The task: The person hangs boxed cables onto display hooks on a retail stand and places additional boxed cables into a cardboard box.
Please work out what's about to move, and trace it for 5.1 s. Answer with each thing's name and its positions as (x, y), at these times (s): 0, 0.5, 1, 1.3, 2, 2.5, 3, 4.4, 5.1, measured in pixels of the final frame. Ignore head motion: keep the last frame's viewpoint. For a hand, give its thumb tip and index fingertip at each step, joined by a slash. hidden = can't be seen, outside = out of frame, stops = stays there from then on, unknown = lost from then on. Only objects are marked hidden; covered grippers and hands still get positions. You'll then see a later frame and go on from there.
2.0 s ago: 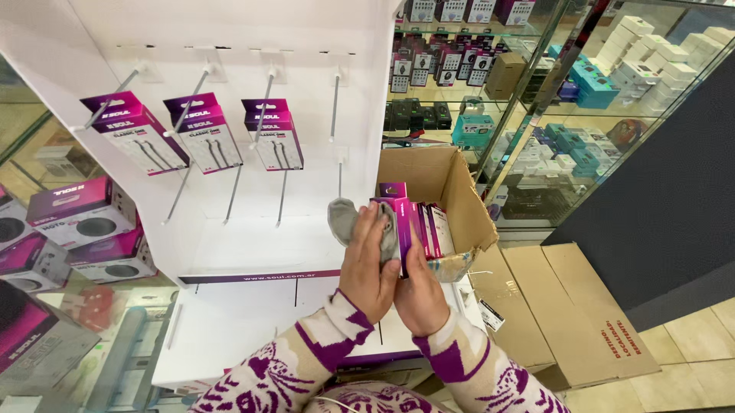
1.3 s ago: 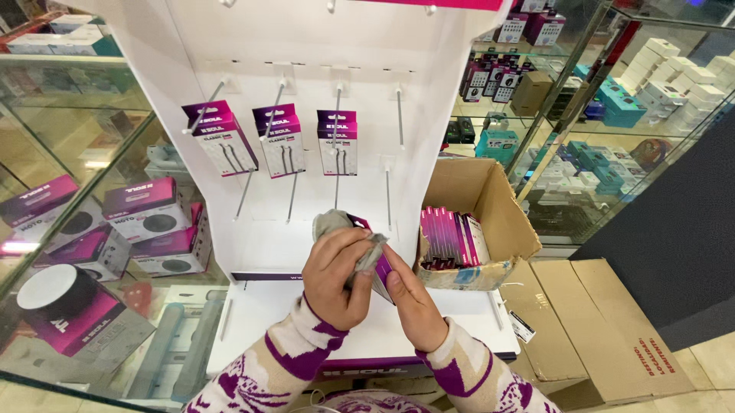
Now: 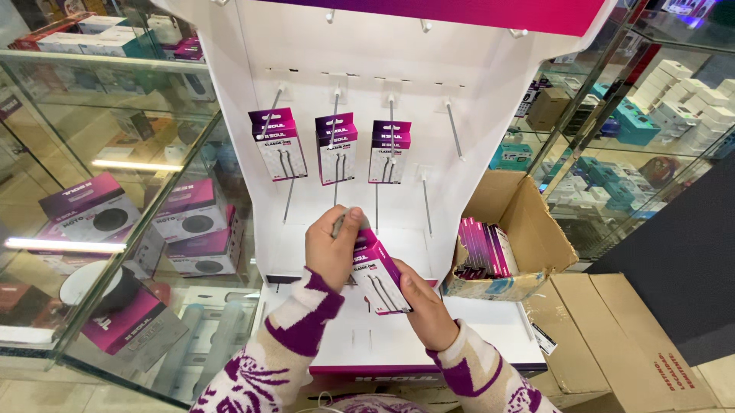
gray cleaning cloth: (339, 225) (356, 220) (400, 242) (385, 232) (400, 251) (405, 250) (423, 256) (480, 240) (511, 241)
magenta and white Classic USB box: (377, 275) (389, 258) (435, 228) (453, 215) (445, 167) (439, 151) stops
white cable box with pink loop: hidden hidden hidden hidden hidden hidden hidden (493, 240) (531, 240)
left hand: (356, 209)/(362, 232) (361, 234)/(354, 215) (426, 254)/(410, 229) (397, 232)/(395, 226) (410, 255)/(408, 243) (414, 255)/(410, 247) (434, 261)/(429, 247) (482, 239)/(474, 222) (515, 252)/(506, 217)
right hand: (404, 282)/(390, 259) (393, 281)/(391, 244) (448, 239)/(442, 229) (452, 234)/(469, 205) (446, 184)/(469, 167) (446, 187)/(464, 149) (488, 217)/(489, 190) (487, 263)/(508, 234) (539, 248)/(535, 227)

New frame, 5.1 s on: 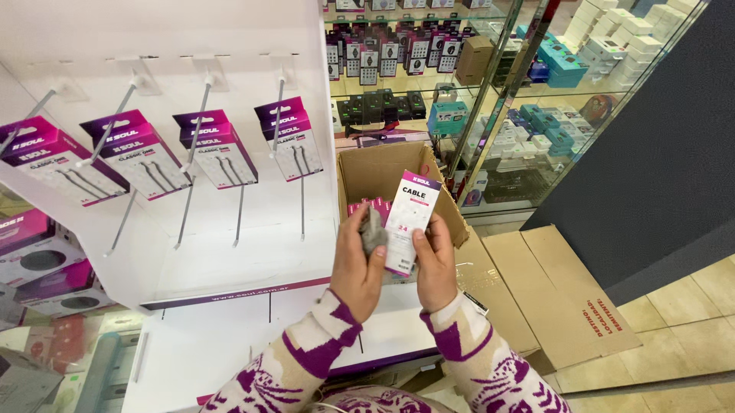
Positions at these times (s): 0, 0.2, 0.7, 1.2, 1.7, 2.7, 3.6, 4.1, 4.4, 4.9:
gray cleaning cloth: (373, 233) (348, 239) (257, 263) (152, 277) (131, 258) (130, 298) (43, 334) (47, 334) (39, 339) (47, 341)
white cable box with pink loop: (410, 224) (396, 222) (304, 235) (238, 282) (165, 301) (151, 287) (149, 273) (138, 293) (140, 286) (155, 242)
left hand: (377, 246)/(366, 206) (390, 273)/(391, 229) (302, 304)/(287, 246) (130, 269)/(105, 236) (134, 280)/(135, 240) (147, 310)/(130, 288) (67, 334)/(29, 324) (68, 340)/(38, 326) (56, 345)/(35, 326) (56, 353)/(38, 326)
right hand: (415, 232)/(416, 206) (419, 242)/(400, 211) (328, 260)/(318, 225) (215, 304)/(244, 242) (154, 314)/(175, 251) (151, 278)/(150, 247) (144, 259)/(146, 252) (136, 283)/(143, 280) (135, 273)/(139, 269) (154, 232)/(164, 238)

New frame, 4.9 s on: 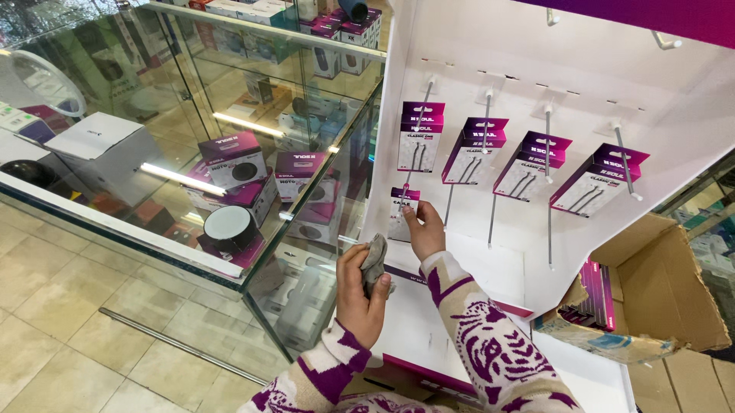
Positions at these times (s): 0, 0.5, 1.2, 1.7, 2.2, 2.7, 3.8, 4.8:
gray cleaning cloth: (374, 264) (433, 269) (630, 299) (624, 294) (629, 291) (674, 279) (532, 277) hidden
white cable box with pink loop: hidden hidden hidden (585, 282) (633, 286) (603, 299) (479, 256) (462, 287)
left hand: (383, 276)/(367, 250) (438, 280)/(432, 254) (627, 313)/(629, 292) (624, 305)/(620, 284) (629, 304)/(626, 283) (673, 303)/(666, 256) (523, 313)/(544, 291) (457, 265)/(477, 249)
right hand: (406, 206)/(408, 214) (439, 264)/(438, 239) (601, 312)/(614, 289) (590, 294)/(612, 286) (654, 280)/(666, 265) (638, 329)/(610, 291) (527, 276)/(506, 249) (496, 286)/(472, 253)

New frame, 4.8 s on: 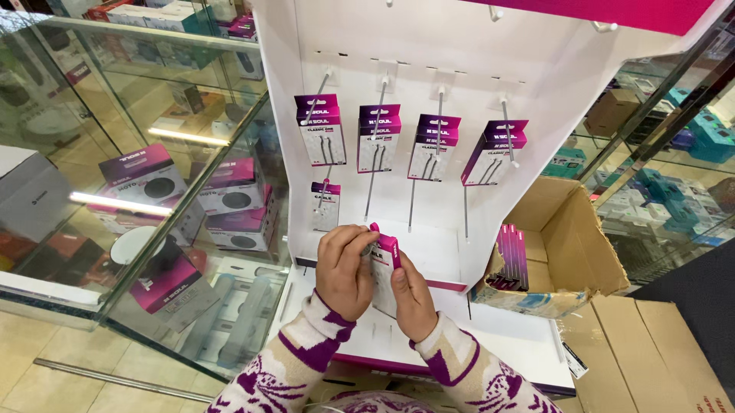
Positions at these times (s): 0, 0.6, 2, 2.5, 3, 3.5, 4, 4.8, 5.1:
gray cleaning cloth: hidden (304, 256) (359, 279) hidden hidden hidden (524, 257) (403, 232) (379, 240)
white cable box with pink loop: (384, 273) (346, 275) (323, 211) stops
white cable box with pink loop: hidden hidden hidden hidden (525, 246) (551, 237) (512, 238) (431, 236) (407, 245)
left hand: (361, 252)/(376, 234) (314, 245)/(309, 246) (365, 278)/(361, 273) (492, 282)/(515, 275) (496, 281)/(511, 275) (498, 280)/(514, 273) (523, 280)/(527, 253) (428, 242)/(415, 226) (395, 230)/(394, 248)
right hand: (404, 267)/(382, 239) (348, 250)/(347, 243) (381, 266)/(372, 255) (532, 263)/(528, 258) (506, 268)/(524, 251) (542, 254)/(553, 232) (511, 280)/(518, 246) (430, 260)/(439, 221) (409, 267)/(413, 228)

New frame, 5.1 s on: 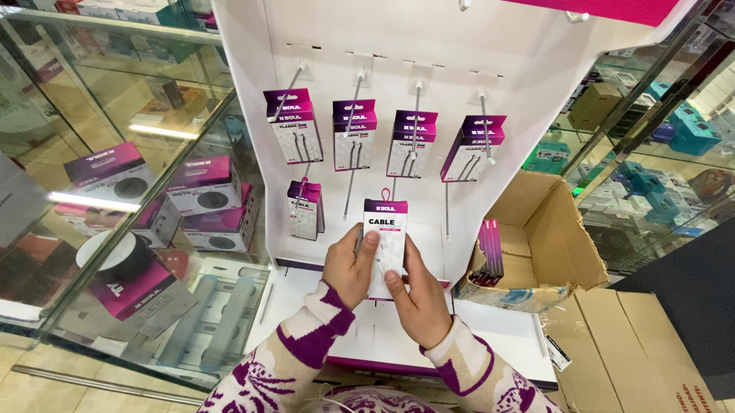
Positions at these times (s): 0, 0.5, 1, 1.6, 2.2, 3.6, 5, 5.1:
gray cleaning cloth: (358, 241) (374, 257) (361, 258) (300, 253) (306, 271) (483, 290) (514, 263) (504, 254)
white cable box with pink loop: (385, 247) (396, 244) (386, 242) (350, 270) (351, 219) (351, 210) stops
left hand: (374, 231)/(374, 249) (402, 271)/(390, 225) (358, 258)/(370, 236) (314, 246)/(307, 241) (316, 261)/(318, 257) (484, 290)/(503, 280) (511, 264)/(514, 234) (505, 263)/(500, 228)
right hand: (388, 269)/(393, 228) (403, 257)/(419, 217) (385, 268)/(408, 233) (356, 278)/(361, 261) (360, 229)/(365, 212) (494, 278)/(488, 268) (528, 269)/(532, 239) (530, 282)/(519, 241)

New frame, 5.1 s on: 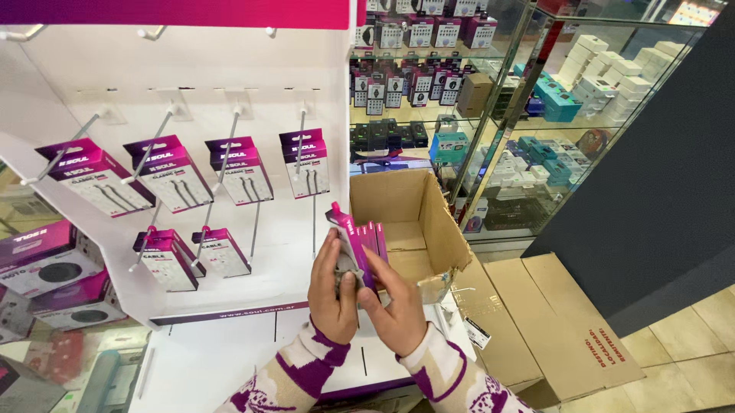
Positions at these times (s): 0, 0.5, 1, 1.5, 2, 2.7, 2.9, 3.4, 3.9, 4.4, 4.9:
gray cleaning cloth: (345, 266) (233, 240) hidden hidden hidden (135, 288) (135, 309) (87, 320) (130, 325) (162, 327) (312, 306)
white cable box with pink loop: (353, 250) (271, 280) (240, 298) (230, 312) (210, 304) (171, 314) (184, 325) (207, 320) (222, 279) (221, 262) (221, 262)
left hand: (347, 275)/(336, 241) (224, 245)/(211, 208) (233, 279)/(235, 270) (224, 290)/(224, 285) (210, 321)/(207, 302) (122, 300)/(162, 270) (162, 296)/(159, 289) (103, 313)/(87, 300) (118, 327)/(122, 305) (150, 322)/(162, 303) (312, 300)/(319, 292)
right hand: (360, 291)/(362, 248) (288, 317)/(281, 271) (233, 330)/(246, 279) (234, 314)/(239, 302) (222, 301)/(219, 279) (140, 357)/(174, 284) (177, 332)/(186, 299) (216, 307)/(209, 297) (230, 270)/(237, 259) (243, 281)/(245, 257) (345, 309)/(331, 314)

